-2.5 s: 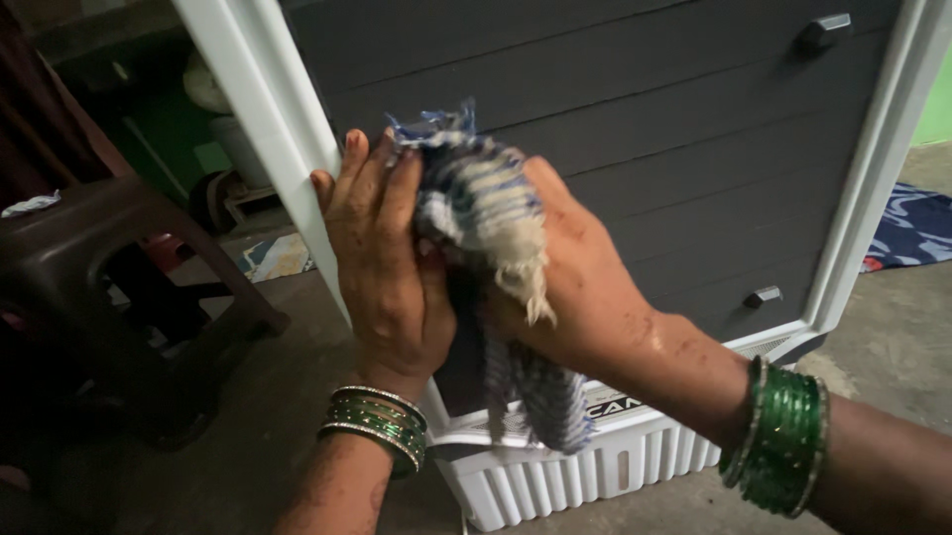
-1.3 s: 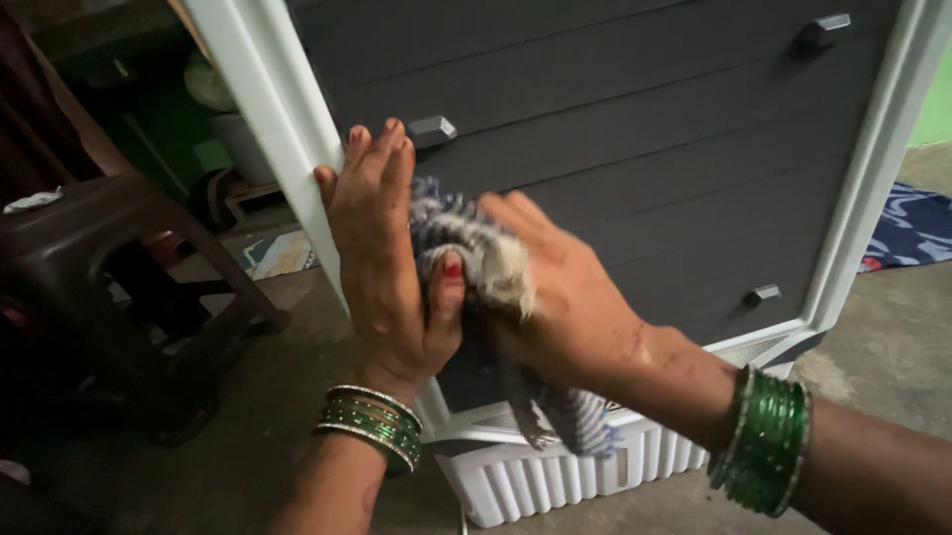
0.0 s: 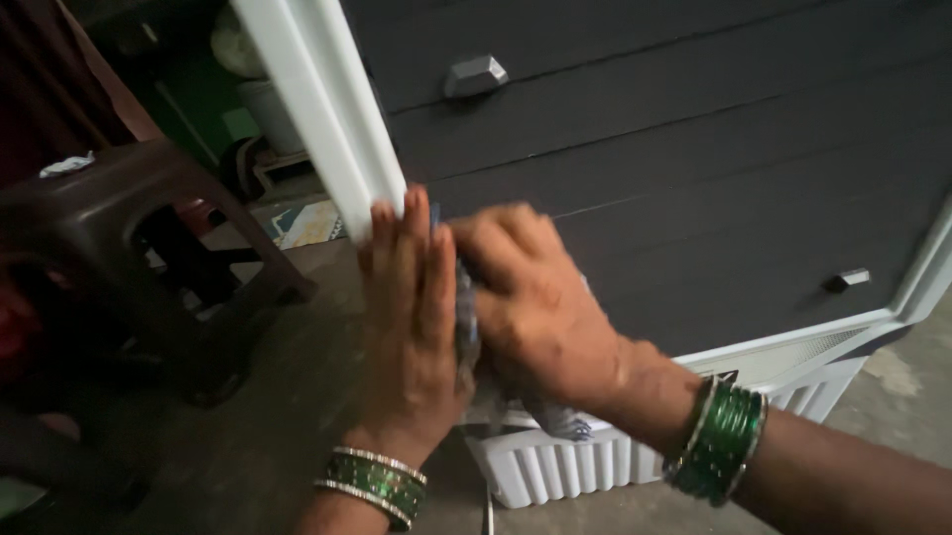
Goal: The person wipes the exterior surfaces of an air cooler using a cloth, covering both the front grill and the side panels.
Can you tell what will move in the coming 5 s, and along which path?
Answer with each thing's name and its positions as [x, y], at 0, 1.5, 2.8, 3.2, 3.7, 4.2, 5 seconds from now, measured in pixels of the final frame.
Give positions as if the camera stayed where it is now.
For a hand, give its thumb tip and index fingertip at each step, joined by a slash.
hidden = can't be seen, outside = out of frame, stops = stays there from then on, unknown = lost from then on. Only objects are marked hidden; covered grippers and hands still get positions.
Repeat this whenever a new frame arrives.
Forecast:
blue and white checked cloth: [479, 334] [552, 450] [681, 428] [726, 478] [688, 479] [746, 494] outside
left hand: [467, 295]/[440, 234] [452, 277]/[470, 217] [478, 281]/[463, 206] [487, 282]/[470, 203] outside outside outside
right hand: [455, 318]/[442, 276] [575, 451]/[562, 422] [709, 439]/[738, 398] [779, 459]/[764, 407] [729, 499]/[715, 455] [762, 482]/[743, 456] outside

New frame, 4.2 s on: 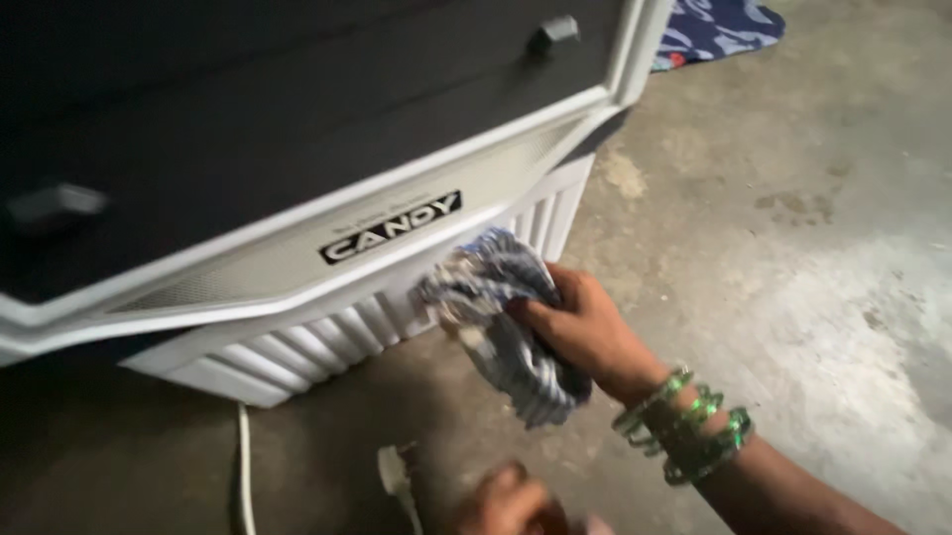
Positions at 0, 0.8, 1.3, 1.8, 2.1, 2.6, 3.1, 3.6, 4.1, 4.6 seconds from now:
blue and white checked cloth: [503, 320] [471, 434] [483, 395] [460, 415] [320, 496] [640, 272] [501, 268] [664, 235] [525, 274] [533, 259]
pink cloth: [592, 526] [327, 459] [317, 485] [245, 514] [249, 475] hidden hidden hidden hidden hidden
white power cord with plug: [245, 473] [245, 473] [397, 517] outside [249, 529] [164, 429] hidden hidden hidden hidden
left hand: [550, 521]/[539, 521] [433, 488]/[458, 459] [350, 520]/[399, 457] [241, 531]/[274, 480] [231, 497]/[270, 459] [382, 370]/[430, 319] [431, 277]/[446, 242] [425, 284]/[424, 266] [421, 306]/[443, 260] [462, 258]/[493, 216]
right hand: [515, 303]/[500, 282] [515, 447]/[486, 409] [520, 466]/[499, 437] [488, 443]/[477, 403] outside/[343, 524] [666, 255]/[659, 226] [516, 299]/[506, 270] [684, 226]/[696, 190] [495, 280]/[539, 253] [520, 266]/[540, 241]

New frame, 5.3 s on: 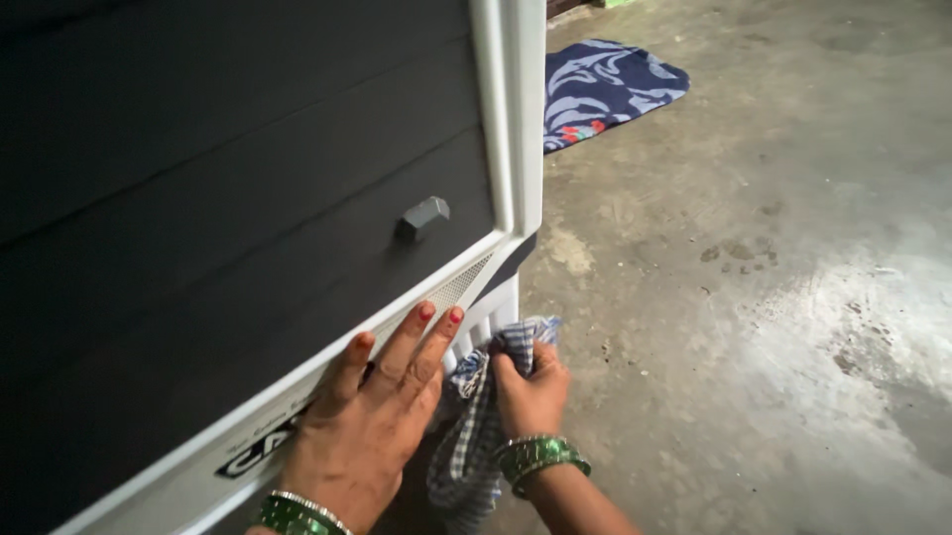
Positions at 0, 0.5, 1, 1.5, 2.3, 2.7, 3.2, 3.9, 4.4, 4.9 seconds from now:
blue and white checked cloth: [479, 401] [477, 396] [487, 365] [498, 378] [462, 388] [462, 410] [468, 415] [440, 445] [443, 451] [443, 441]
left hand: [410, 414]/[435, 353] [419, 406]/[450, 345] [444, 380]/[456, 315] [459, 376]/[468, 316] [410, 388]/[441, 330] [422, 394]/[445, 338] [420, 388]/[449, 334] [407, 422]/[439, 361] [418, 431]/[430, 385] [413, 394]/[431, 353]
right hand: [504, 356]/[507, 349] [493, 330]/[500, 324] [504, 321]/[513, 315] [512, 339]/[520, 333] [478, 340]/[488, 333] [482, 349]/[487, 344] [486, 349]/[488, 344] [457, 386]/[472, 376] [458, 394]/[469, 387] [459, 368]/[474, 357]

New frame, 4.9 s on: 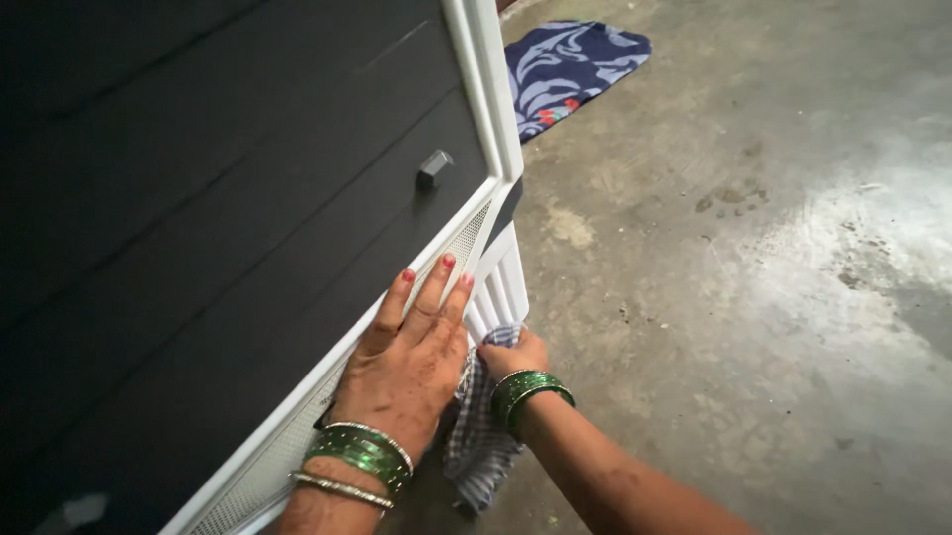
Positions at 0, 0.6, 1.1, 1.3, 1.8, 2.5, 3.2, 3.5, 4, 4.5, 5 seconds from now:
blue and white checked cloth: [479, 416] [466, 427] [465, 427] [451, 433] [455, 434] [450, 434] [445, 434] [446, 394] [448, 410] [434, 445] [440, 386]
left hand: [445, 360]/[453, 323] [414, 399]/[408, 367] [430, 399]/[413, 365] [423, 394]/[418, 360] [424, 396]/[414, 369] [427, 390]/[419, 367] [416, 400]/[410, 377] [396, 418]/[409, 383] stops
right hand: [480, 345]/[493, 334] [476, 359]/[494, 347] [476, 370]/[496, 362] [462, 370]/[474, 358] [461, 374]/[478, 363] [451, 385]/[471, 372] [450, 415]/[465, 403] [405, 411]/[415, 402] [423, 415]/[429, 405] [437, 425]/[450, 410] [398, 394]/[414, 388]

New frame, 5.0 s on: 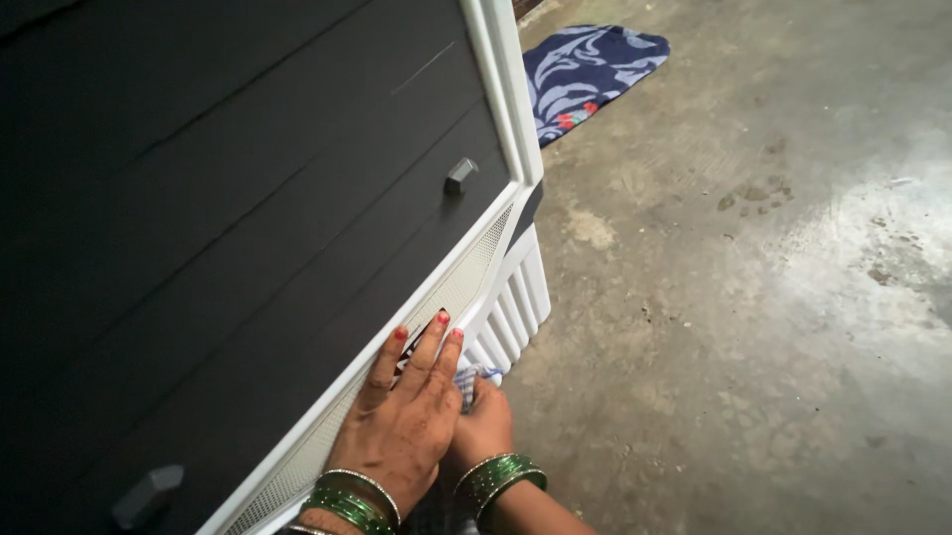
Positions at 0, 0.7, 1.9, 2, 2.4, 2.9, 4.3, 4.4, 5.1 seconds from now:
blue and white checked cloth: [470, 389] [466, 416] [479, 401] [476, 402] [468, 435] [470, 416] [465, 438] [464, 440] [470, 424]
left hand: [432, 415]/[442, 379] [426, 430]/[424, 398] [437, 420]/[433, 397] [434, 423]/[434, 396] [416, 439]/[425, 409] [426, 435]/[432, 405] [433, 421]/[432, 402] [432, 421]/[434, 402] [441, 421]/[438, 399]
right hand: [430, 397]/[445, 391] [401, 462]/[421, 414] [413, 450]/[425, 419] [428, 450]/[432, 415] [410, 493]/[419, 474] [397, 468]/[414, 422] [378, 494]/[397, 441] [374, 495]/[397, 437] [390, 480]/[407, 435]

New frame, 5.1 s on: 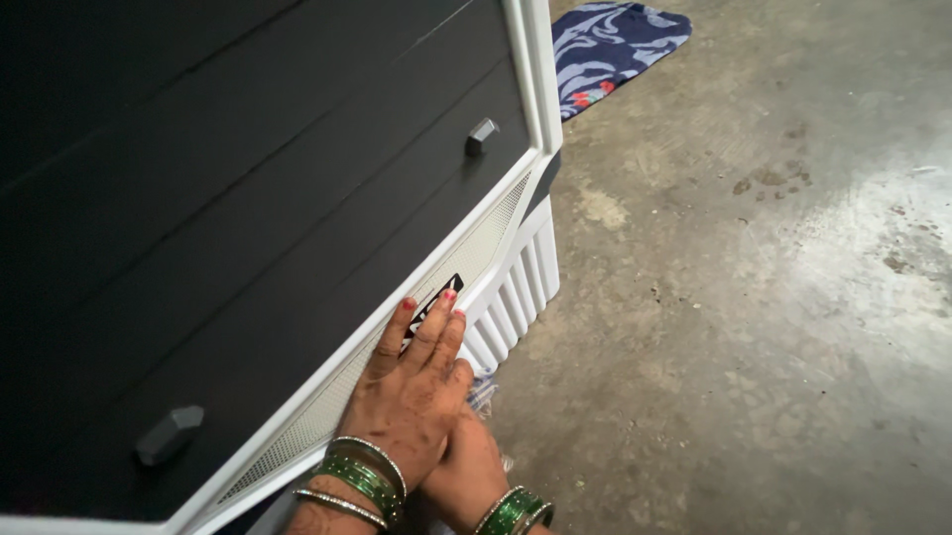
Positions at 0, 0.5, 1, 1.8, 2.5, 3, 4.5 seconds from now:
blue and white checked cloth: [480, 395] [481, 411] [473, 406] [475, 422] [476, 418] [455, 379] outside
left hand: [454, 390]/[451, 368] [441, 404]/[447, 374] [446, 392]/[447, 372] [443, 393]/[450, 370] [444, 401]/[448, 373] [416, 356]/[431, 317] unknown
right hand: [400, 445]/[418, 403] [416, 444]/[429, 423] [401, 449]/[407, 422] [393, 485]/[411, 434] [390, 457]/[392, 424] [433, 393]/[429, 369] outside

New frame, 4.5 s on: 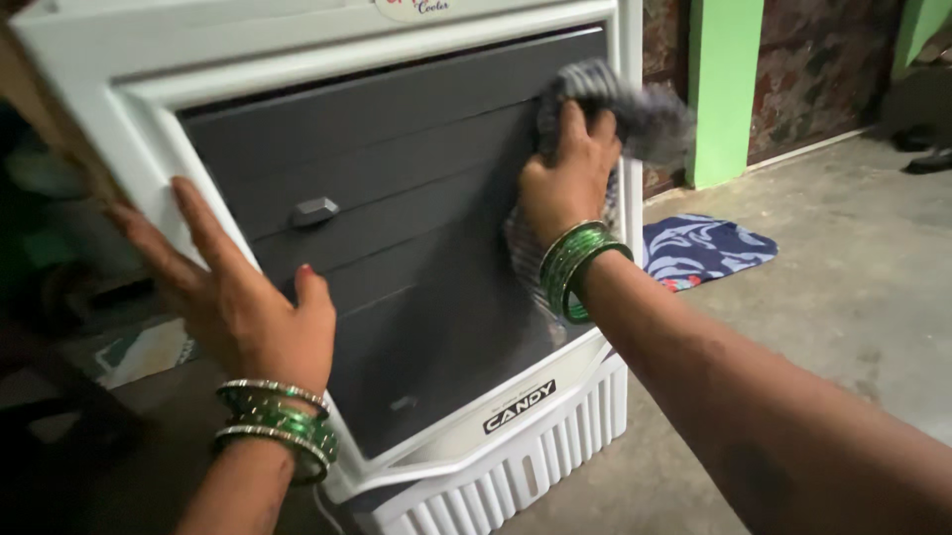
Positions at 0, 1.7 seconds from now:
blue and white checked cloth: [588, 149] [625, 266]
left hand: [307, 273]/[182, 178] [387, 268]/[326, 209]
right hand: [539, 167]/[551, 96] [602, 169]/[599, 173]

